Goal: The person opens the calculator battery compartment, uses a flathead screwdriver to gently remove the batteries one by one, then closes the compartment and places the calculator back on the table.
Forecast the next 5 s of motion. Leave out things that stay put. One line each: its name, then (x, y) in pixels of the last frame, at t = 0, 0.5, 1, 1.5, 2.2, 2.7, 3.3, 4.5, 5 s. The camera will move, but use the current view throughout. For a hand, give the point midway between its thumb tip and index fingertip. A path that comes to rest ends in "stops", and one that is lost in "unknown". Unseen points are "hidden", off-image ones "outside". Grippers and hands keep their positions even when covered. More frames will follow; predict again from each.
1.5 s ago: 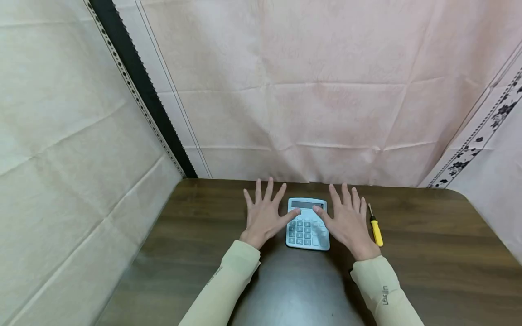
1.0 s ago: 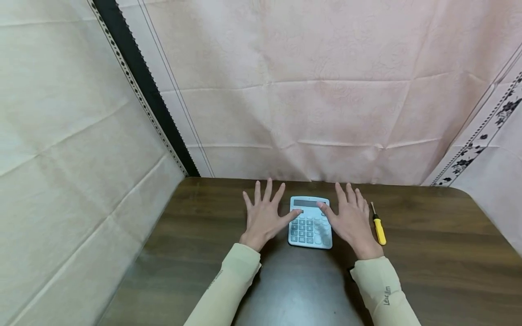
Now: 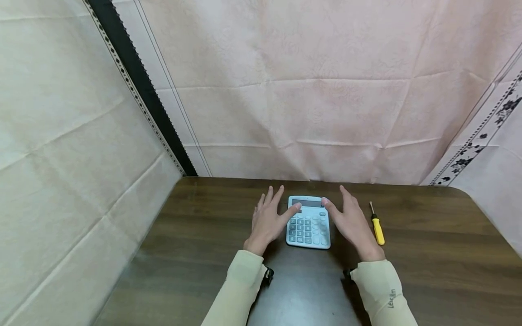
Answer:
left hand: (289, 195) (286, 195) (284, 197) (286, 203) (291, 209) (290, 211) (289, 212) (288, 207) (287, 204)
right hand: (331, 192) (335, 197) (331, 204) (328, 209) (324, 214) (326, 215) (326, 213) (325, 210) (326, 206)

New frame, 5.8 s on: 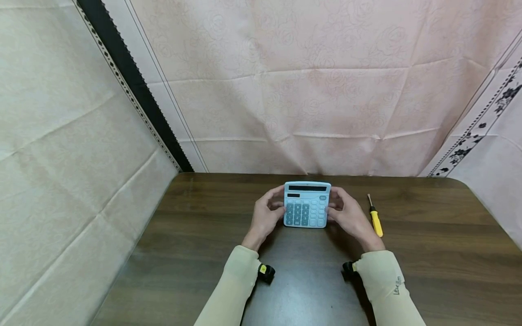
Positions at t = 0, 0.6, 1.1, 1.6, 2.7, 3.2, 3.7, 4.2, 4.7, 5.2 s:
light blue calculator: (307, 205) (305, 204) (306, 203) (306, 205) (306, 198) (307, 197) (306, 202) (306, 212) (308, 217) (307, 220)
left hand: (284, 197) (283, 194) (281, 192) (282, 192) (282, 190) (283, 192) (284, 194) (286, 200) (288, 205) (289, 210)
right hand: (324, 198) (324, 199) (324, 198) (326, 196) (326, 191) (327, 192) (324, 197) (323, 203) (322, 208) (321, 213)

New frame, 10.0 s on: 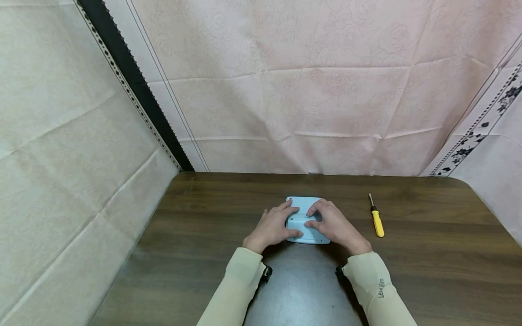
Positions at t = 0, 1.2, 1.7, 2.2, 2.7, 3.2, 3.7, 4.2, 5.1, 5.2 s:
light blue battery cover: (307, 222) (306, 221) (308, 220) (314, 217) (324, 215) (333, 217) (339, 217) (339, 223) stops
right hand: (305, 221) (305, 219) (307, 214) (314, 211) (324, 210) (332, 210) (337, 212) (338, 217) stops

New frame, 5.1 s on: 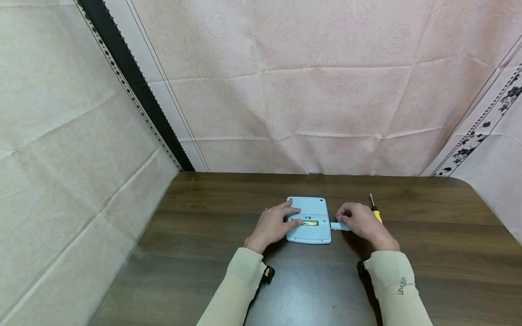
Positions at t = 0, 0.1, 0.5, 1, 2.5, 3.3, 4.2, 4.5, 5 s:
yellow-handled screwdriver: (377, 215) (377, 215) (376, 216) (375, 218) (381, 206) (381, 197) (376, 197) (365, 195) (340, 198)
right hand: (337, 219) (338, 218) (353, 209) (371, 209) (385, 214) (383, 188) (380, 184) (368, 183) (344, 186)

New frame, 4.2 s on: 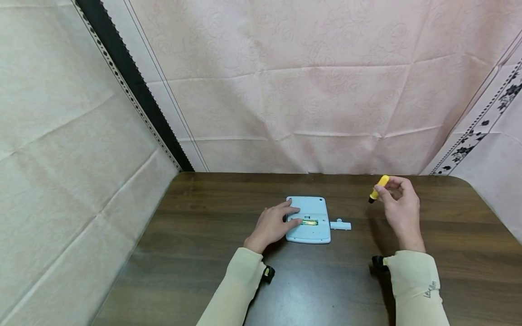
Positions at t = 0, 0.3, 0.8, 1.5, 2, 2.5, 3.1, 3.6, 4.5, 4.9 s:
yellow-handled screwdriver: (374, 195) (364, 193) (340, 196) (326, 203) (328, 204) (328, 203) (336, 202) (338, 201) (321, 205) (320, 205)
right hand: (379, 183) (367, 182) (344, 185) (328, 192) (331, 194) (331, 194) (343, 195) (344, 194) (321, 198) (320, 200)

